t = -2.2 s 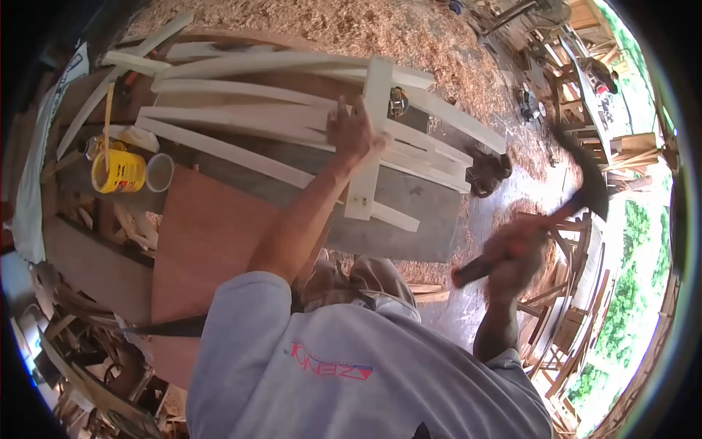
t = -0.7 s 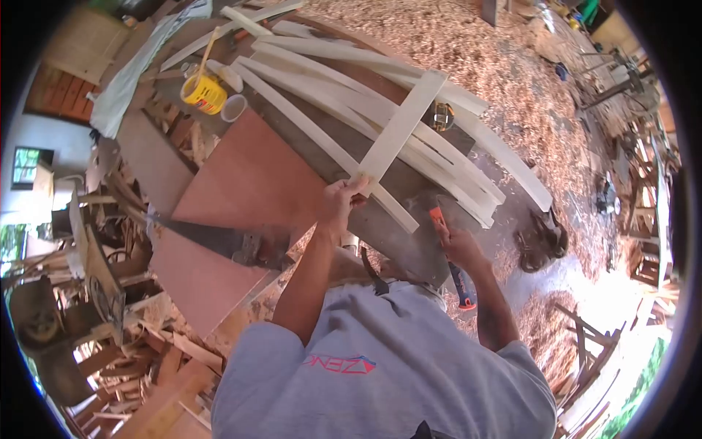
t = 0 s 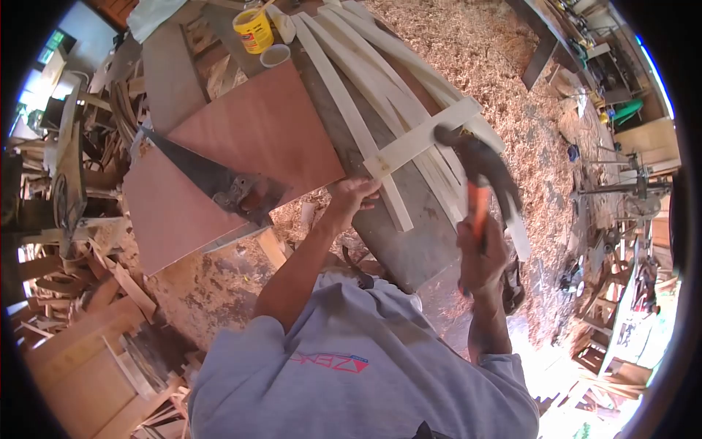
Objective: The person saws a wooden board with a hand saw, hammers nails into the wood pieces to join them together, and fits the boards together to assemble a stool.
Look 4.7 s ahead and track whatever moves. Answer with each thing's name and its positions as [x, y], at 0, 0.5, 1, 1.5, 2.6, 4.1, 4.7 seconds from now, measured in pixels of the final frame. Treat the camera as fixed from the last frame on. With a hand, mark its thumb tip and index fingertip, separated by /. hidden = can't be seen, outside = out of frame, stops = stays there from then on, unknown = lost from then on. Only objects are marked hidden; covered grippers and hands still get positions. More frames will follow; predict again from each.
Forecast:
claw hammer with orange and blue handle: [478, 205] [468, 186] [447, 193] [421, 212] [340, 126] [295, 110] [295, 110]
hand saw: [214, 181] [214, 181] [214, 181] [214, 181] [214, 181] [389, 261] [453, 300]
pale wooden leg frame with crosspiece: [422, 136] [420, 140] [413, 147] [427, 133] [433, 131] stops
left hand: [377, 179]/[377, 176] [381, 192]/[381, 178] [385, 186]/[385, 183] [373, 166]/[366, 159] [199, 193]/[214, 200] [293, 190]/[286, 163] [357, 137]/[357, 141]
right hand: [464, 227]/[466, 218] [449, 189]/[447, 192] [434, 203]/[435, 205] [418, 212]/[424, 204] [310, 110]/[324, 120] [406, 326]/[411, 314] [463, 367]/[469, 364]

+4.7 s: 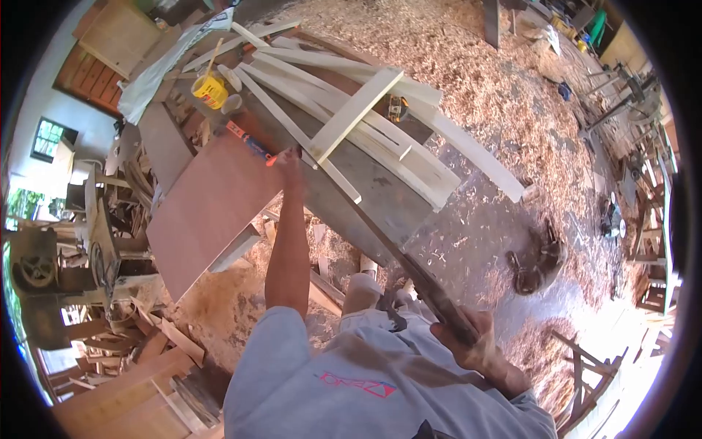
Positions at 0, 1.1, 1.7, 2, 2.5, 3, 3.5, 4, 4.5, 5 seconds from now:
hand saw: [389, 247] [376, 258] [372, 246] [383, 236] [375, 229] [352, 209] [343, 202] [337, 198] [358, 211] [392, 243]
left hand: [294, 142]/[298, 146] [296, 146]/[300, 151] [299, 146]/[302, 152] [300, 145]/[301, 150] [302, 146]/[303, 150] [302, 152]/[300, 156] [303, 153]/[302, 157] [303, 152]/[304, 160] [300, 150]/[296, 154] [295, 148]/[297, 157]
right hand: [433, 325]/[444, 324] [434, 352]/[442, 336] [426, 326]/[426, 313] [419, 300]/[418, 294] [407, 286]/[412, 285] [384, 261]/[390, 263] [383, 265]/[387, 262] [378, 258]/[381, 255] [393, 275]/[396, 273] [437, 310]/[438, 309]

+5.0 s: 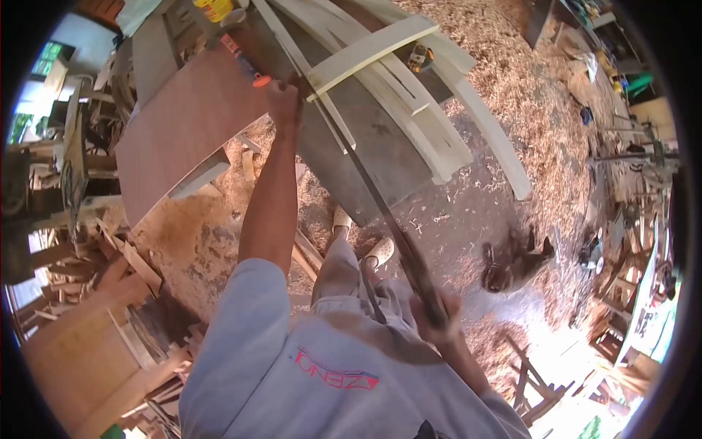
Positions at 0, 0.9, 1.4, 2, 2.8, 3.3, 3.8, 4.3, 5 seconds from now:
hand saw: [380, 203] [409, 219] [407, 243] [390, 216] [345, 150] [339, 142] [317, 129] [336, 136] [372, 190]
left hand: [291, 71]/[290, 81] [295, 71]/[293, 82] [292, 74]/[292, 82] [290, 72]/[290, 81] [297, 75]/[293, 82] [296, 72]/[292, 87] [281, 83]/[274, 79] [297, 72]/[289, 83] [295, 72]/[290, 81]
right hand: [413, 296]/[415, 295] [453, 341]/[453, 324] [443, 346]/[443, 333] [428, 322]/[430, 306] [381, 235]/[384, 232] [374, 224]/[378, 223] [360, 223]/[363, 189] [373, 217]/[375, 217] [401, 266]/[404, 257]

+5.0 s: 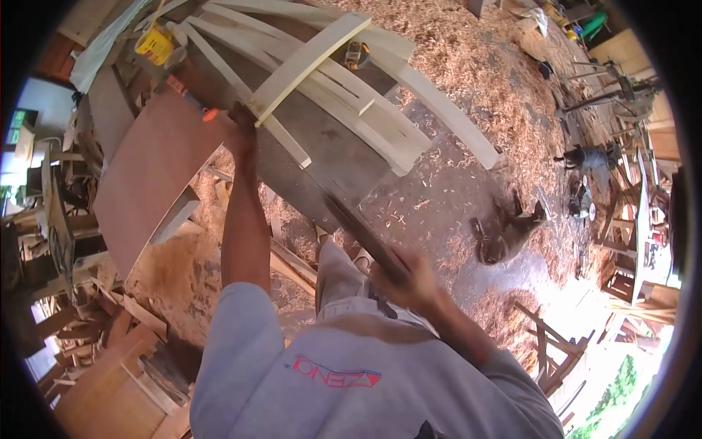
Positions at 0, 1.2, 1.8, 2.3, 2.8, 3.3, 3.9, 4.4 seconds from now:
hand saw: [327, 198] [367, 247] [368, 235] [366, 249] [348, 230] [354, 218] [382, 237] [369, 234]
right hand: [373, 265]/[374, 255] [432, 329]/[427, 304] [429, 314]/[422, 302] [422, 323]/[422, 310] [419, 319]/[415, 299] [404, 294]/[401, 285] [443, 336]/[442, 327] [420, 318]/[423, 306]

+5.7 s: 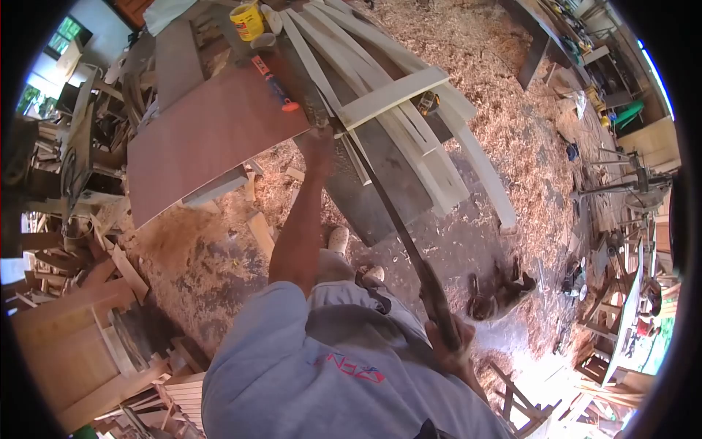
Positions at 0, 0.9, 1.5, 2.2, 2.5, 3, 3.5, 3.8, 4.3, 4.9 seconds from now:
hand saw: [399, 227] [379, 207] [391, 202] [243, 118] [250, 127] stops
pale wooden leg frame with crosspiece: [393, 94] [393, 96] [393, 96] [393, 96] [393, 96] [393, 96] [393, 96] [378, 97] stops
small wood offcut: hidden hidden [267, 141] [220, 126] stops
left hand: [329, 122]/[328, 131] [328, 120]/[324, 131] [266, 137]/[258, 145] [237, 223]/[235, 225] [243, 265]/[241, 264] [348, 126]/[335, 120] [407, 141]/[384, 121] [433, 92]/[415, 65] [422, 91]/[407, 71] [426, 100]/[394, 69]
right hand: [431, 323]/[436, 322] [402, 277]/[405, 277] [428, 303]/[434, 298] [288, 168]/[288, 157] [303, 175]/[295, 166] [345, 231]/[338, 211] [499, 276]/[507, 269] [534, 205]/[537, 199] [499, 279]/[498, 283] [549, 220]/[549, 218]

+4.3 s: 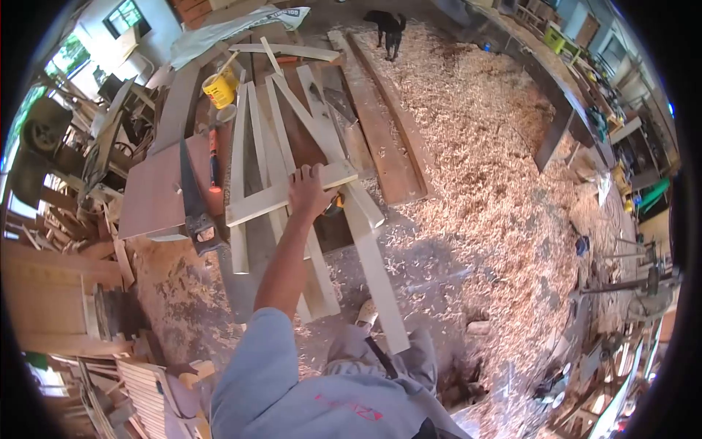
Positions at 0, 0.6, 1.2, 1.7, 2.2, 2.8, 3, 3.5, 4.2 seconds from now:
pale wooden leg frame with crosspiece: [292, 192] [283, 191] [282, 198] [287, 198] [287, 200] [278, 181] [275, 175] stops
left hand: [336, 186]/[320, 164] [341, 196]/[306, 162] [336, 199]/[309, 172] [302, 198]/[291, 213] [288, 186]/[291, 215] [273, 167]/[280, 186] [272, 161]/[278, 182] [270, 167]/[276, 177] [267, 169]/[274, 181]
right hand: [410, 391]/[409, 394] [507, 337]/[509, 334] [477, 220]/[480, 214] [360, 116]/[356, 112] [281, 69]/[287, 61] [265, 70]/[269, 72] [267, 65]/[272, 68] [265, 62]/[275, 68] [262, 62]/[266, 69]

